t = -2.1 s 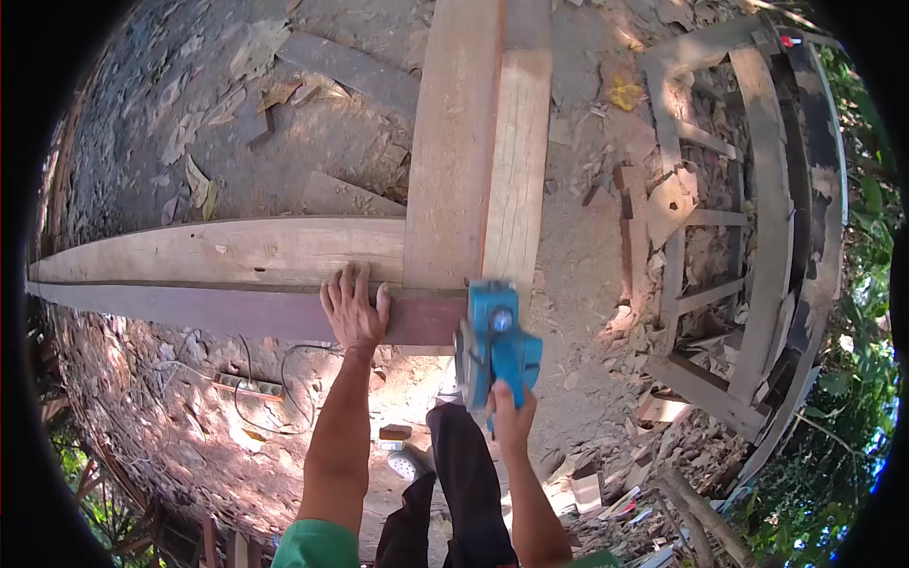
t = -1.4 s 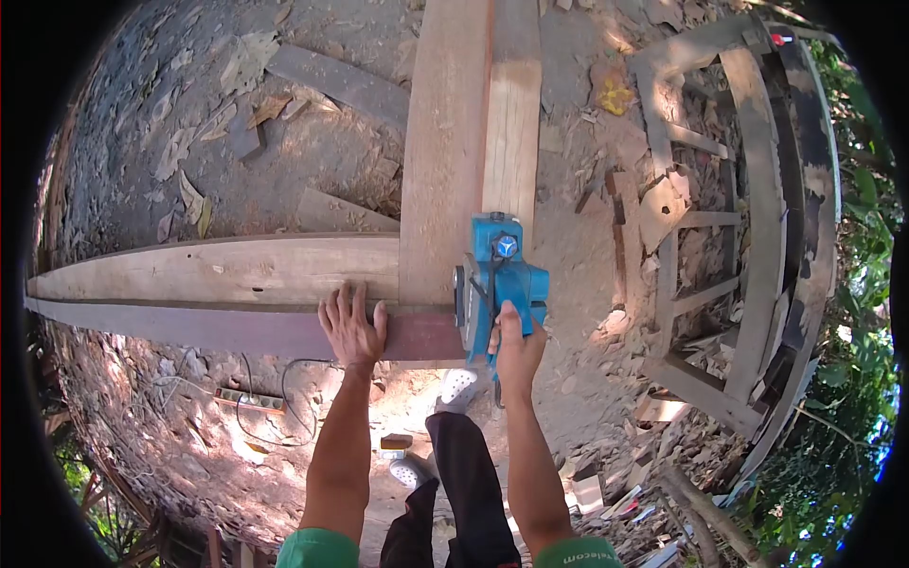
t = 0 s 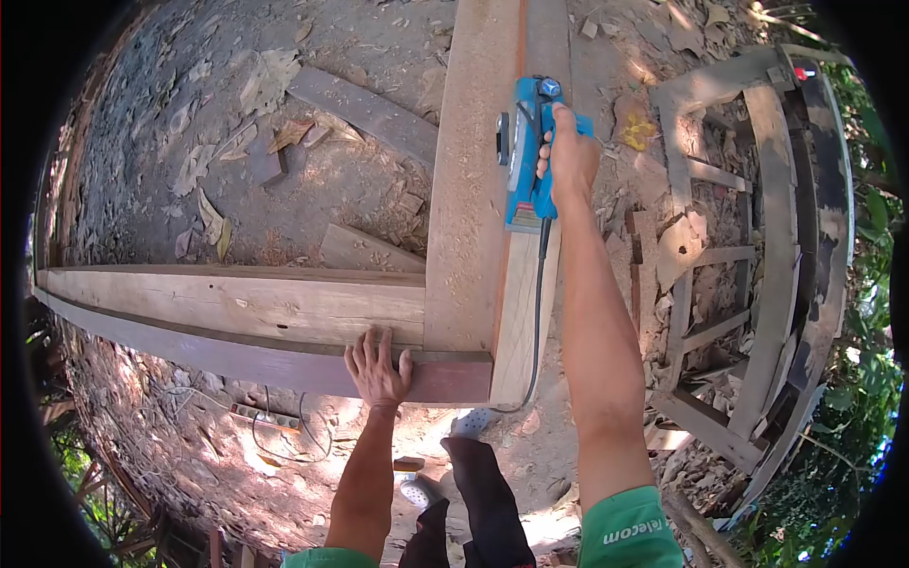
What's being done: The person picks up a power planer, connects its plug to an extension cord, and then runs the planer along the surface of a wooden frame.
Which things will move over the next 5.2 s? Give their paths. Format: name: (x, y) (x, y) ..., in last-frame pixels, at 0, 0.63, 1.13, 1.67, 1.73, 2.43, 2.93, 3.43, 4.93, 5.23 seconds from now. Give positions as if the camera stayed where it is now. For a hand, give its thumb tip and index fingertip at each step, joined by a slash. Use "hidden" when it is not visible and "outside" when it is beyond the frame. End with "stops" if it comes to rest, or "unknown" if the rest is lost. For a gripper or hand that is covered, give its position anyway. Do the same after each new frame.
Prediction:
blue electric power planer: (537, 151) (549, 300) (540, 399) (568, 292) (571, 275) (574, 155) (529, 425) (543, 374) (571, 187) (571, 148)
right hand: (558, 107)/(547, 139) (561, 294)/(554, 316) (543, 428)/(536, 435) (583, 287)/(571, 310) (585, 264)/(576, 288) (597, 108)/(586, 138) (531, 454)/(525, 458) (550, 399)/(542, 413) (591, 161)/(579, 188) (593, 109)/(583, 140)

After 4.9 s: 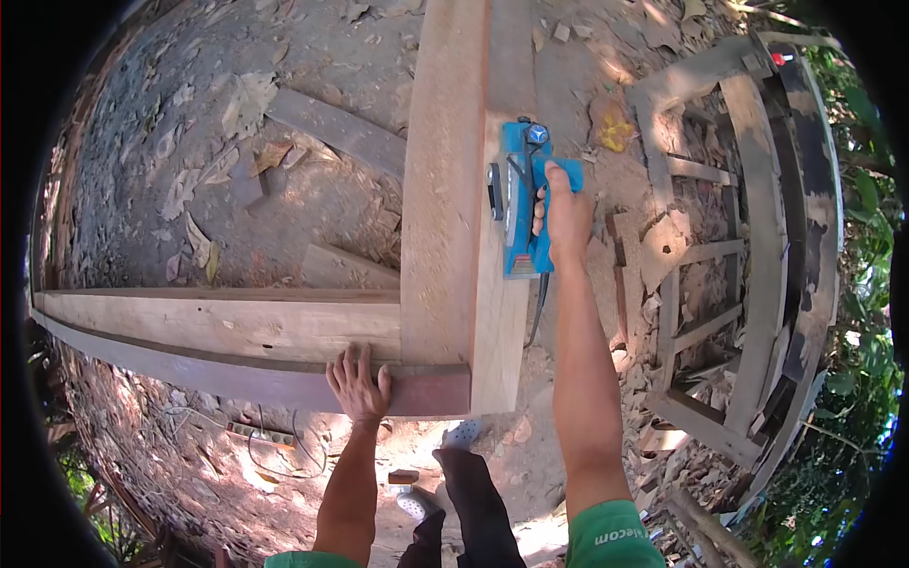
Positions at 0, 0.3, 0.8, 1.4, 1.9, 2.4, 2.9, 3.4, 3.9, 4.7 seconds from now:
blue electric power planer: (531, 196) (530, 156) (527, 106) (492, 442) (494, 384) (493, 299) (501, 198) (502, 143) (509, 113) (490, 423)
right hand: (550, 167)/(541, 196) (550, 114)/(542, 146) (549, 53)/(541, 83) (490, 475)/(488, 477) (501, 407)/(497, 421) (506, 293)/(503, 317) (517, 167)/(511, 197) (520, 102)/(516, 133) (524, 55)/(520, 86) (492, 454)/(489, 458)

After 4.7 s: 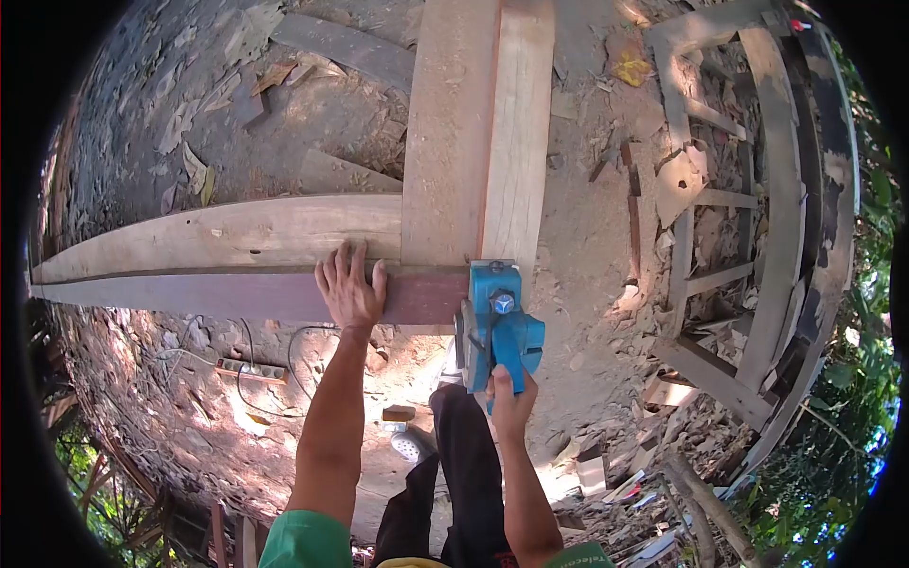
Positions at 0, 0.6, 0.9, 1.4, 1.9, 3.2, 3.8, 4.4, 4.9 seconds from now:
blue electric power planer: (498, 329) (509, 239) (513, 182) (519, 98) (519, 38) (535, 247) (533, 301) (547, 192) (552, 97)
right hand: (499, 366)/(495, 373) (521, 254)/(511, 278) (529, 173)/(523, 203) (538, 68)/(530, 98) (536, 2)/(532, 29) (545, 265)/(538, 287) (538, 329)/(531, 347) (563, 191)/(553, 219) (572, 73)/(566, 104)

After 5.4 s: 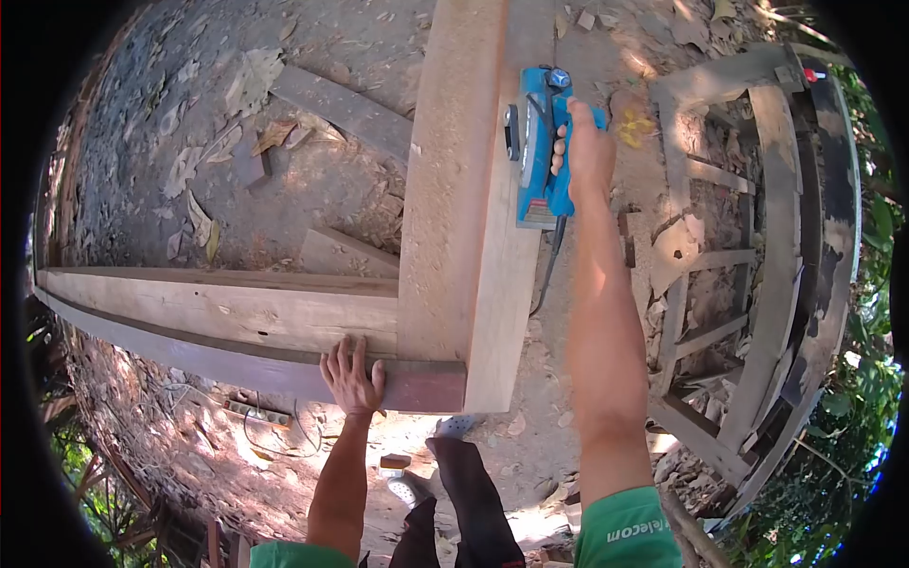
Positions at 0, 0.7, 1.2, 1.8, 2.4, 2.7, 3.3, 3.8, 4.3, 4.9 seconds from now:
blue electric power planer: (547, 145) (547, 106) (534, 164) (485, 410) (496, 307) (504, 252) (513, 169) (515, 135) (518, 90) (506, 251)
right hand: (572, 101)/(562, 135) (574, 57)/(564, 87) (560, 110)/(550, 144) (488, 439)/(483, 450) (513, 303)/(506, 326) (526, 228)/(519, 259) (536, 131)/(530, 164) (538, 90)/(532, 126) (539, 38)/(533, 70) (526, 226)/(519, 256)

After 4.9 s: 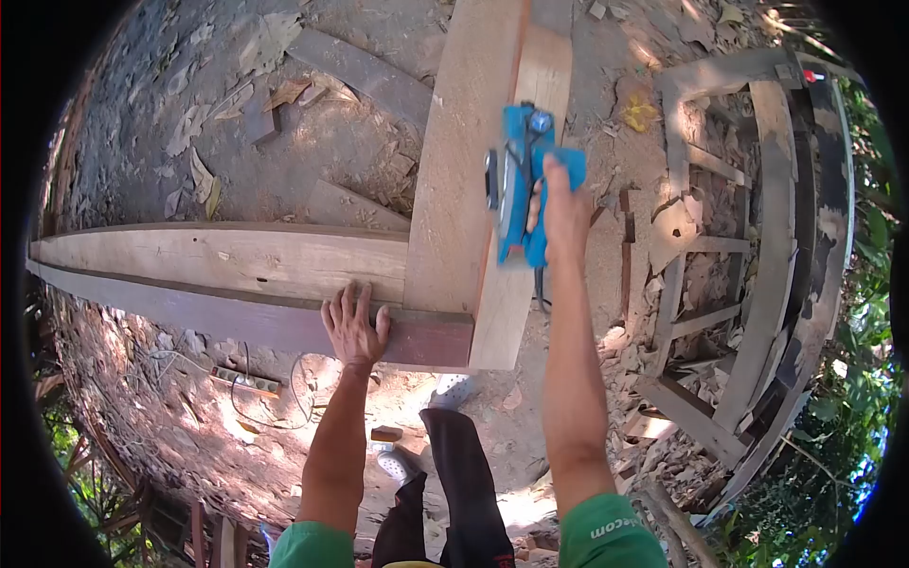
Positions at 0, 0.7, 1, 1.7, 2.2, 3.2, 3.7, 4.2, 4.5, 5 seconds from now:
blue electric power planer: (530, 183) (501, 310) (515, 242) (533, 108) (541, 47) (525, 352) (534, 311) (558, 194) (563, 137) (566, 73)
left hand: (383, 309)/(365, 286) (384, 308)/(366, 285) (383, 309)/(366, 286) (384, 309)/(365, 285) (385, 310)/(366, 284) (390, 292)/(369, 274) (394, 281)/(372, 265) stops
right hand: (551, 160)/(542, 189) (510, 332)/(501, 351) (531, 237)/(518, 264) (556, 74)/(544, 101) (565, 6)/(555, 33) (524, 385)/(519, 390) (542, 337)/(534, 357) (576, 188)/(566, 214) (586, 115)/(576, 144) (591, 38)/(581, 64)

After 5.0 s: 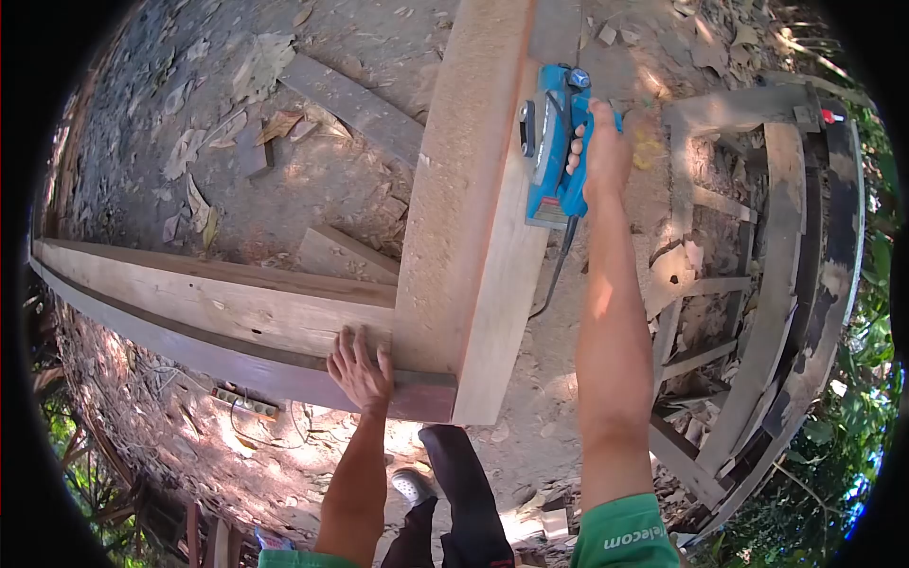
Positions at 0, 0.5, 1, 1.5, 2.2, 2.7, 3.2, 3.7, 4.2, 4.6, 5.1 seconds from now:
blue electric power planer: (561, 143) (565, 109) (558, 157) (489, 439) (521, 342) (541, 265) (552, 212) (560, 154) (565, 125) (569, 98) (562, 107)
right hand: (594, 101)/(580, 132) (596, 60)/(583, 89) (570, 120)/(569, 138) (478, 472)/(484, 473) (522, 357)/(524, 372) (550, 263)/(549, 279) (564, 198)/(566, 220) (575, 131)/(576, 151) (578, 96)/(578, 114) (582, 64)/(581, 80) (579, 64)/(582, 80)

